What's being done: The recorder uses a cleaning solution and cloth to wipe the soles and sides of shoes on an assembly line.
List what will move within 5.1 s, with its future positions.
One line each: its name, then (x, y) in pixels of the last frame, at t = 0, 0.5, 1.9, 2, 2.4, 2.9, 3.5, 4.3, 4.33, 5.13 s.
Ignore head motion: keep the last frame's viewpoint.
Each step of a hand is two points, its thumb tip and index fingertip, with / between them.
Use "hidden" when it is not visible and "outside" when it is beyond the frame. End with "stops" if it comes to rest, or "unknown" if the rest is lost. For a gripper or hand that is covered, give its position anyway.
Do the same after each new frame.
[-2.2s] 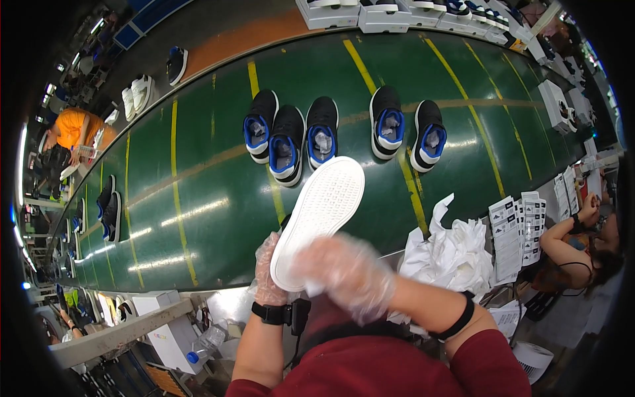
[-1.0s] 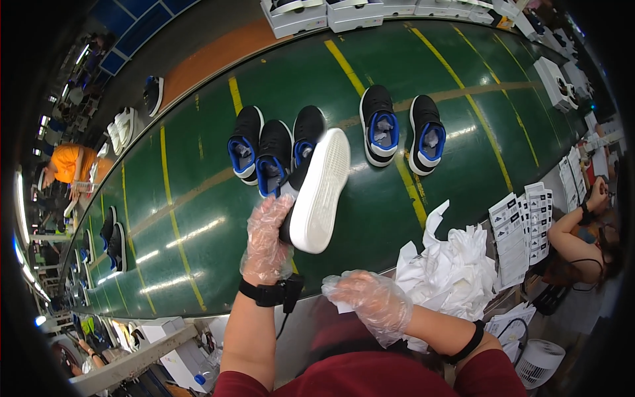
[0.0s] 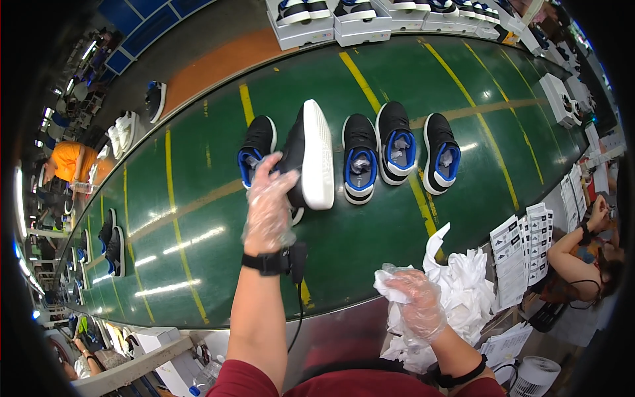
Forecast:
black sneaker with white sole and blue lining: (308, 157) (293, 256) (272, 278) (272, 273) (278, 271) (250, 265) (278, 285) (270, 311) (267, 308) (226, 278)
white wiping cloth: (390, 285) (253, 335) (288, 333) (275, 356) (219, 319) (271, 333) (219, 345) (242, 307) stops
left hand: (291, 176)/(281, 155) (253, 281)/(269, 274) (235, 295)/(252, 283) (233, 290)/(251, 276) (237, 293)/(249, 267) (217, 285)/(230, 263) (242, 291)/(260, 281) (234, 310)/(249, 293) (232, 308)/(247, 292) (190, 293)/(207, 273)
right hand: (398, 298)/(386, 284) (279, 346)/(250, 345) (291, 339)/(277, 336) (295, 357)/(275, 358) (243, 330)/(210, 325) (294, 339)/(261, 335) (244, 362)/(220, 351) (257, 323)/(236, 315) (260, 317)/(239, 310) (259, 317)/(233, 310)

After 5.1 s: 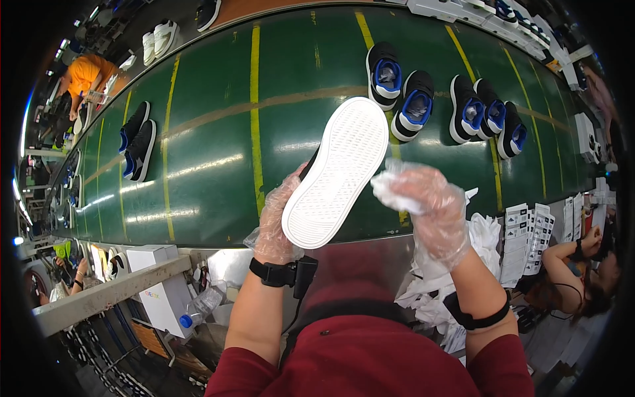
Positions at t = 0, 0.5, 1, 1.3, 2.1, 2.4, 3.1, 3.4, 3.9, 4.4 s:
black sneaker with white sole and blue lining: (335, 173) (408, 124) (469, 103) (470, 112) stops
black sneaker with white sole and blue lining: (413, 105) (413, 105) (413, 105) (413, 105) (264, 148) (265, 149) (324, 220) (328, 219) (313, 242) (314, 211)
black sneaker with white sole and blue lining: (384, 75) (384, 75) (384, 75) (411, 65) (223, 124) (223, 132) stops
white wiping cloth: (393, 190) (395, 237) (451, 201) (443, 193) (376, 187) (371, 191) (322, 167) (302, 256) (314, 187) (254, 291)
left hand: (298, 180)/(311, 165) (390, 136)/(371, 106) (463, 145)/(479, 132) (410, 141)/(411, 114) (246, 195)/(237, 173) (265, 169)/(251, 164) (286, 213)/(305, 219) (284, 216)/(305, 222) (278, 233)/(294, 239) (268, 219)/(292, 216)
right hand: (399, 206)/(385, 191) (397, 253)/(391, 242) (448, 218)/(452, 197) (443, 207)/(446, 187) (381, 188)/(379, 172) (376, 189)/(374, 172) (338, 187)/(322, 172) (330, 258)/(305, 247) (340, 215)/(319, 204) (286, 310)/(257, 299)

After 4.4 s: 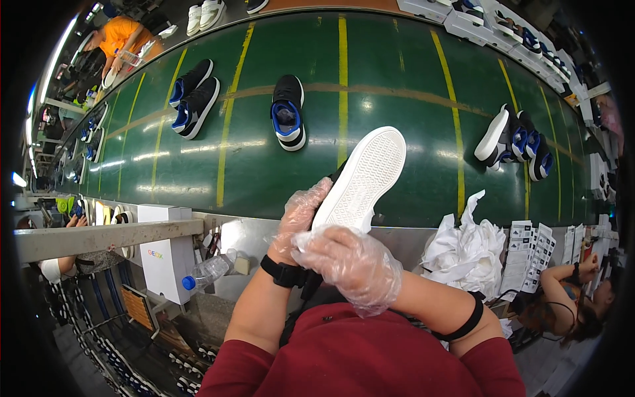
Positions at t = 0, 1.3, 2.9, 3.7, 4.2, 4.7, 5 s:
black sneaker with white sole and blue lining: (357, 189) (329, 189) (342, 152) (323, 154) (351, 111) (371, 89) (371, 89)
white wiping cloth: (310, 241) (403, 158) (308, 211) (419, 149) (373, 195) (386, 196) (383, 195)
left hand: (327, 184)/(346, 186) (286, 190)/(319, 186) (302, 147)/(320, 151) (270, 157)/(305, 163) (321, 117)/(326, 117) (354, 117)/(347, 99) (284, 131)/(277, 134)
right hand: (334, 263)/(313, 248) (403, 173)/(398, 162) (335, 232)/(313, 219) (420, 159)/(409, 143) (378, 204)/(369, 196) (397, 213)/(386, 194) (386, 211)/(383, 193)

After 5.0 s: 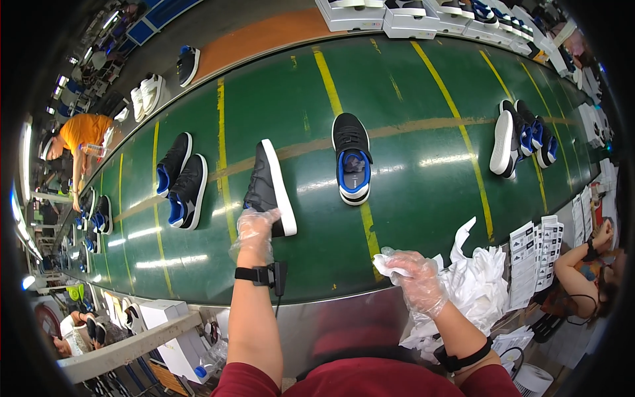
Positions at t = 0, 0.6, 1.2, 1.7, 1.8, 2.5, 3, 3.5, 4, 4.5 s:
black sneaker with white sole and blue lining: (268, 191) (320, 272) (319, 256) (302, 246) (305, 246) (298, 263) (314, 286) (319, 307) (318, 319) (303, 298)
white wiping cloth: (389, 265) (328, 199) (278, 293) (283, 315) (256, 324) (310, 348) (255, 343) (272, 337) (312, 290) (330, 288)
left hand: (276, 211)/(269, 213) (285, 287)/(289, 293) (273, 273)/(286, 272) (258, 264)/(276, 260) (262, 266)/(285, 264) (258, 274)/(273, 271) (276, 291)/(292, 293) (291, 312)/(307, 311) (288, 306)/(298, 309) (273, 299)/(285, 300)
right hand: (394, 277)/(389, 265) (333, 210)/(319, 199) (299, 314)/(275, 306) (306, 315)/(277, 313) (284, 333)/(249, 333) (325, 359)/(303, 362) (286, 358)/(257, 354) (299, 358)/(276, 351) (329, 296)/(306, 285) (339, 291)/(331, 276)

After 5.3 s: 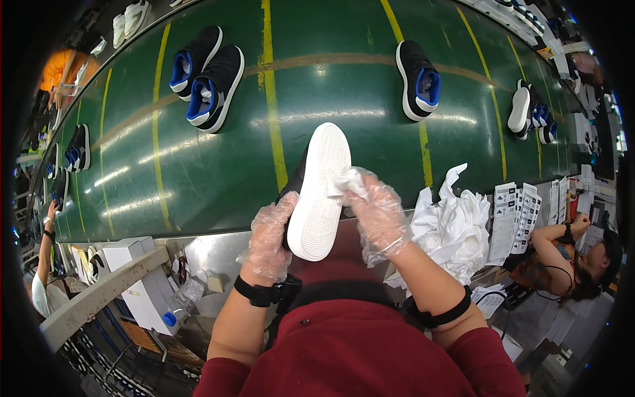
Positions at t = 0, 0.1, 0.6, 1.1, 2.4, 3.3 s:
black sneaker with white sole and blue lining: (317, 192) (313, 192) (312, 199) (312, 201) (312, 178) (278, 176)
white wiping cloth: (347, 183) (362, 171) (326, 222) (330, 225) (319, 240) (298, 261)
left hand: (294, 195)/(303, 201) (287, 196)/(298, 203) (279, 202)/(292, 202) (277, 202)/(289, 203) (279, 182)/(297, 179) (248, 188)/(270, 180)
right hand: (346, 195)/(350, 172) (365, 180)/(371, 152) (331, 230)/(327, 215) (332, 230)/(327, 218) (336, 254)/(318, 249) (314, 284)/(290, 277)

